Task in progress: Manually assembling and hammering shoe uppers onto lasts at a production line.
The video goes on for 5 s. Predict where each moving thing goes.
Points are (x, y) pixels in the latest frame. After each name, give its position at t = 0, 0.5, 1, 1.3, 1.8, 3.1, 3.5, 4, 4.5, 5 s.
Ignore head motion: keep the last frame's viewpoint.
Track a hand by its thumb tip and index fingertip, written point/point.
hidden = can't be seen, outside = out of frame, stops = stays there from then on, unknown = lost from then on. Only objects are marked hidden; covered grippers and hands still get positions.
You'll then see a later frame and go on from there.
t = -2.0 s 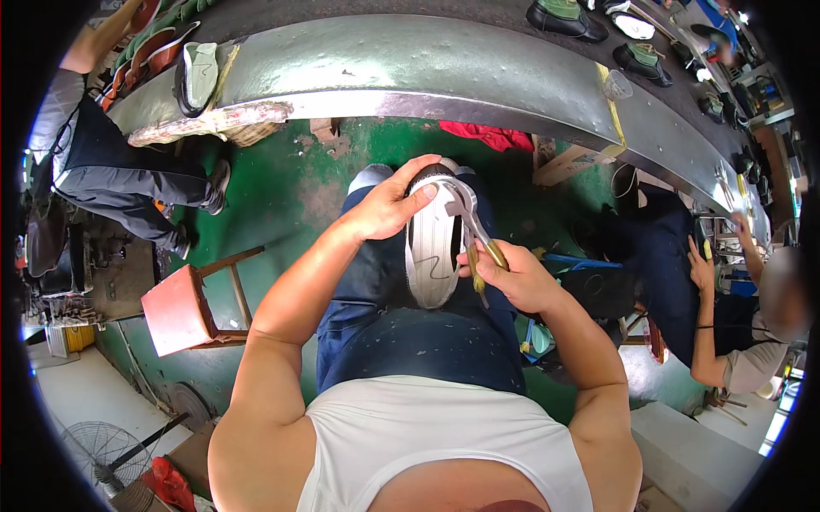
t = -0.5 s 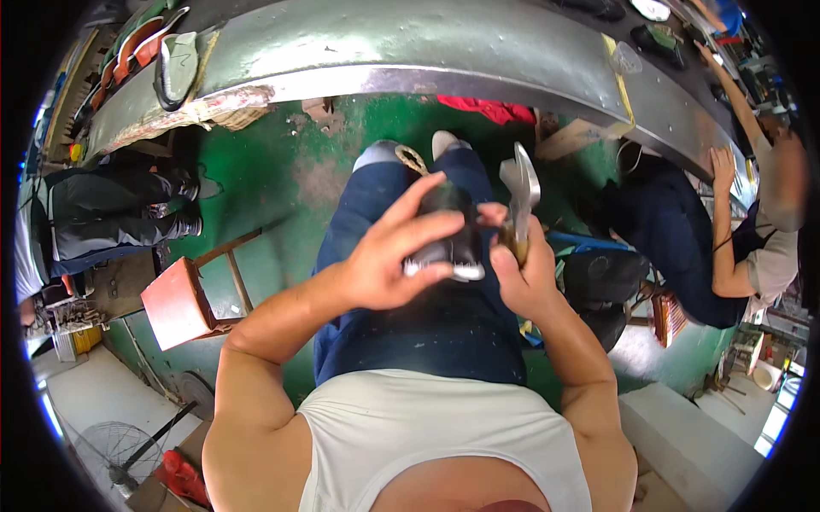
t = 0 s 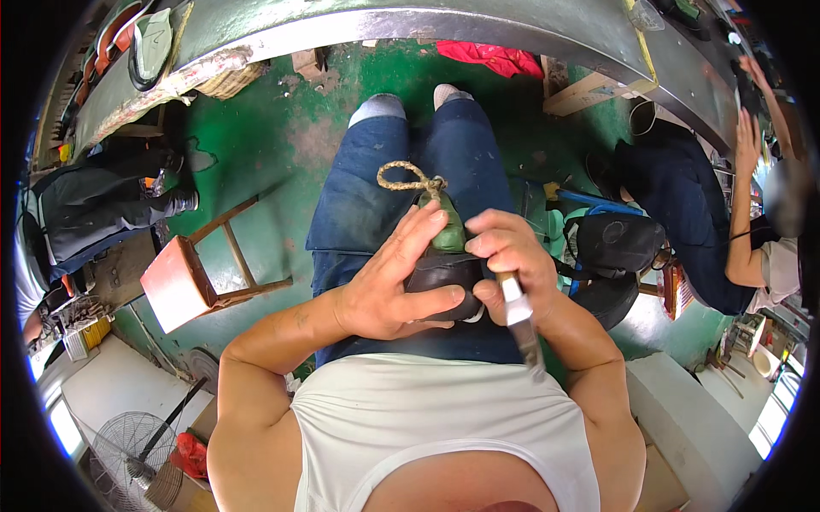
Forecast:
black leather shoe on green last: (443, 256) (450, 244) (436, 176) (445, 179) (457, 178) (449, 172) (449, 169) (450, 173) (437, 128) (444, 177)
metal lasting pliers with hammer head: (518, 314) (523, 176) (493, 144) (502, 170) (465, 197) (503, 182) (486, 146) (457, 201) (524, 191) (492, 190)
left hand: (449, 318)/(463, 292) (453, 292)/(457, 240) (420, 143)/(418, 130) (414, 186)/(442, 163) (432, 214)/(428, 158) (438, 183)/(450, 148) (447, 193)/(461, 150) (427, 201)/(410, 164) (440, 135)/(427, 46) (426, 160)/(427, 133)
right hand: (465, 288)/(489, 259) (477, 213)/(481, 179) (449, 180)/(469, 161) (478, 195)/(481, 181) (494, 218)/(490, 183) (511, 210)/(507, 198) (490, 169)/(496, 160) (468, 215)/(476, 205) (507, 222)/(509, 205) (499, 222)/(495, 215)

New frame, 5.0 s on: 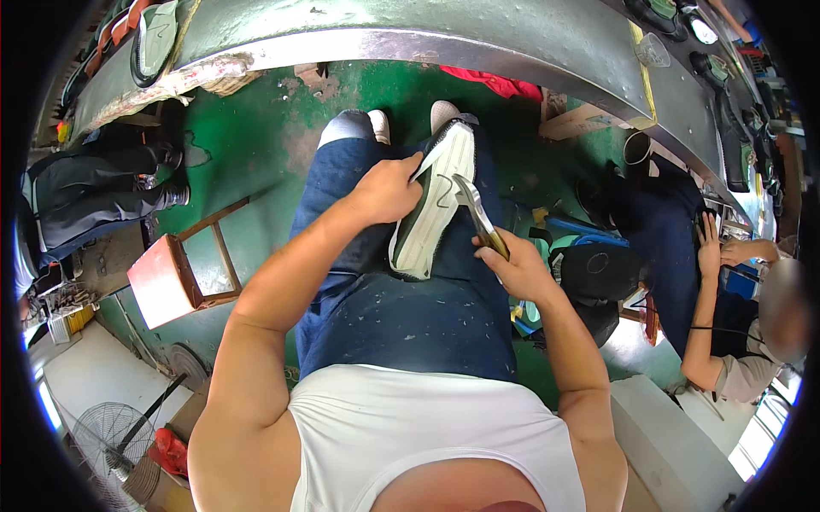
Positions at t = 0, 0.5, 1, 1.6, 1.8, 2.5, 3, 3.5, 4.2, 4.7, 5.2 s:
metal lasting pliers with hammer head: (480, 218) (468, 199) (466, 177) (465, 196) (460, 212) (501, 149) (498, 211) (459, 214) (464, 252) (453, 271) (486, 266)
left hand: (418, 184)/(420, 155) (425, 176)/(416, 179) (420, 150)/(439, 161) (444, 157)/(441, 150) (450, 156)/(446, 153) (466, 166)/(454, 160) (462, 165)/(455, 160) (454, 168)/(444, 159) (452, 196)/(432, 156) (440, 216)/(414, 165) (429, 251)/(406, 194)
right hand: (485, 251)/(481, 242) (475, 226)/(467, 227) (482, 199)/(498, 200) (460, 212)/(455, 226) (452, 218)/(445, 230) (510, 171)/(504, 191) (506, 236)/(512, 242) (483, 229)/(491, 218) (490, 270)/(492, 250) (480, 288)/(482, 275) (496, 284)/(493, 290)

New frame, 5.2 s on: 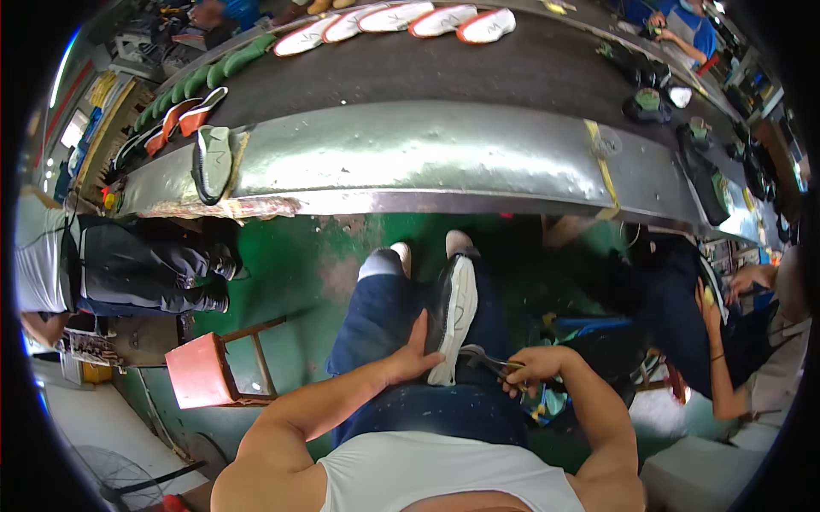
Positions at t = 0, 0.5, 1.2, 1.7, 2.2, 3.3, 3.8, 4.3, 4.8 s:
black leather shoe on green last: (452, 317) (448, 313) (365, 58) (388, 71) stops
metal lasting pliers with hammer head: (493, 365) (496, 315) (493, 96) (498, 103) (511, 118) (498, 110) (478, 86) (521, 279) (508, 324)
orange leather shoe on green last: (306, 37) (306, 37) (306, 37) (306, 37) (306, 37) (327, 43) (269, 154) (435, 322) (445, 316)
left hand: (444, 358)/(423, 313) (450, 293)/(432, 281) (386, 70)/(387, 35) (369, 31)/(363, 25) (311, 38)/(279, 39) (324, 51)/(318, 60) (276, 192)/(278, 164) (429, 348)/(413, 301) (464, 277)/(462, 245)
right hand: (502, 377)/(502, 384) (499, 332)/(500, 341) (496, 111)/(510, 96) (506, 117)/(516, 101) (511, 133)/(520, 108) (500, 125)/(510, 106) (488, 103)/(500, 85) (511, 301)/(516, 298) (495, 355)/(497, 342)

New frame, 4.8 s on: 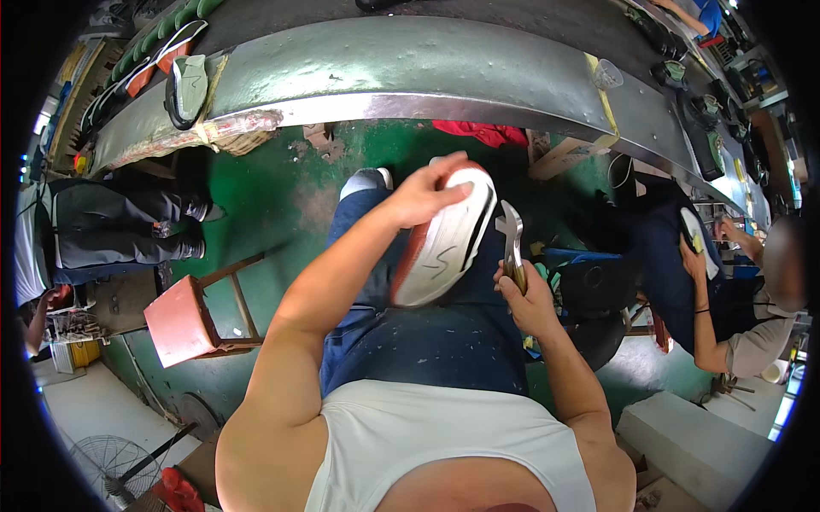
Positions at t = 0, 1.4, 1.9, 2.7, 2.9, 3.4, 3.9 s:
metal lasting pliers with hammer head: (512, 247) (489, 227) (484, 229) (486, 237) (485, 194) (516, 182) (533, 202)
orange leather shoe on green last: (445, 237) (440, 237) (440, 236) (438, 237) (445, 234) (477, 262) (469, 281)
left hand: (467, 195)/(463, 163) (450, 206)/(451, 164) (444, 193)/(448, 163) (445, 189)/(449, 164) (451, 197)/(452, 163) (458, 275)/(458, 230) (404, 175)/(404, 192)
right hand: (500, 279)/(500, 266) (494, 255)/(491, 247) (484, 256)/(478, 256) (498, 269)/(499, 261) (493, 234)/(494, 235) (511, 219)/(507, 217) (521, 255)/(508, 226)

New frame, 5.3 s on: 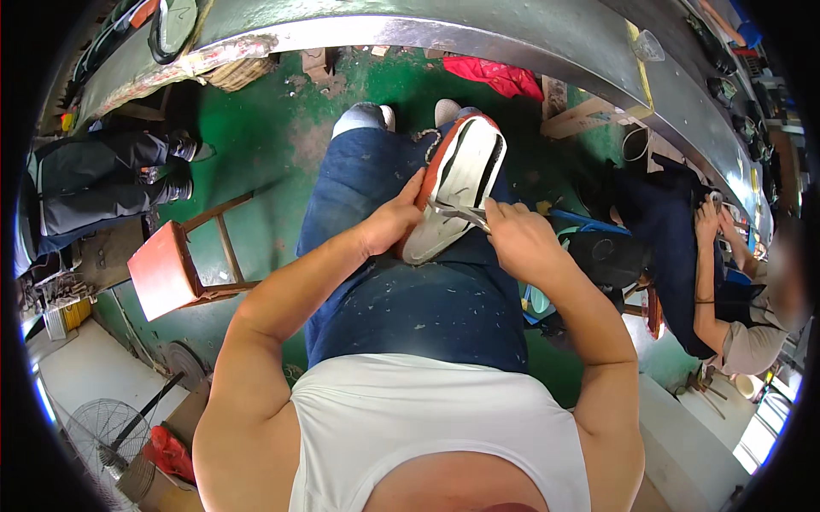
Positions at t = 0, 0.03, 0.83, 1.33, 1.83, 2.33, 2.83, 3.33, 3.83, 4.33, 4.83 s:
metal lasting pliers with hammer head: (466, 215) (465, 212) (478, 182) (481, 190) (486, 149) (480, 165) (521, 201) (495, 204) (477, 177) (470, 190) (467, 193)
orange leather shoe on green last: (454, 188) (452, 187) (449, 178) (453, 177) (453, 175) (449, 180) (466, 139) (437, 185) stops
left hand: (430, 212)/(426, 173) (428, 201)/(427, 171) (432, 184)/(428, 151) (437, 188)/(445, 152) (452, 191)/(463, 154) (433, 208)/(411, 162) (467, 162)/(508, 79) (422, 177)/(424, 163) (419, 159)/(420, 168) (444, 159)/(438, 139) (439, 167)/(450, 134)
right hand: (494, 236)/(494, 210) (492, 239)/(493, 216) (489, 207)/(495, 184) (494, 211)/(496, 193) (491, 169)/(499, 163) (481, 194)/(487, 187) (505, 227)/(507, 213) (499, 236)/(498, 216) (489, 206)/(501, 210) (471, 215)/(474, 216) (462, 206)/(451, 212)

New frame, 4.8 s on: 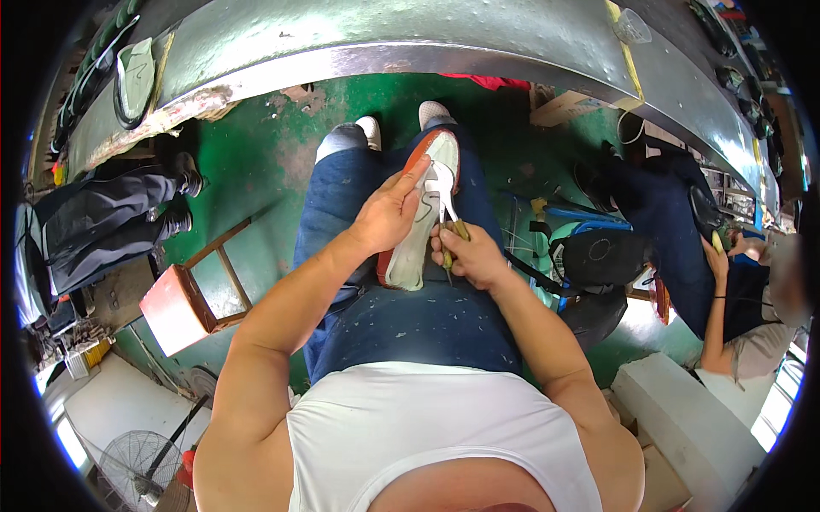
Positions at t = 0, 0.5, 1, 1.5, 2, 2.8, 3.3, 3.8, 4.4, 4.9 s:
metal lasting pliers with hammer head: (447, 215) (464, 174) (459, 231) (428, 234) (453, 258) (459, 205) (486, 218) (450, 281) stops
orange leather shoe on green last: (420, 210) (421, 212) (418, 210) (414, 214) (423, 214) (420, 211) (407, 185) (402, 106) (410, 100) (433, 91)
left hand: (415, 192)/(423, 157) (421, 194)/(418, 159) (428, 195)/(426, 181) (419, 193)/(420, 185) (428, 225)/(425, 175) (415, 264)/(388, 202) (379, 155)/(405, 148) (343, 79)/(422, 69) (349, 68)/(420, 52) (427, 23)/(473, 49)
right hand: (443, 229)/(434, 235) (471, 176)/(466, 197) (479, 261)/(485, 252) (451, 251)/(455, 238) (472, 282)/(476, 267) (467, 233)/(464, 240) (483, 231)/(480, 239) (459, 229)/(479, 176) (407, 208)/(480, 104) (412, 172)/(482, 69)

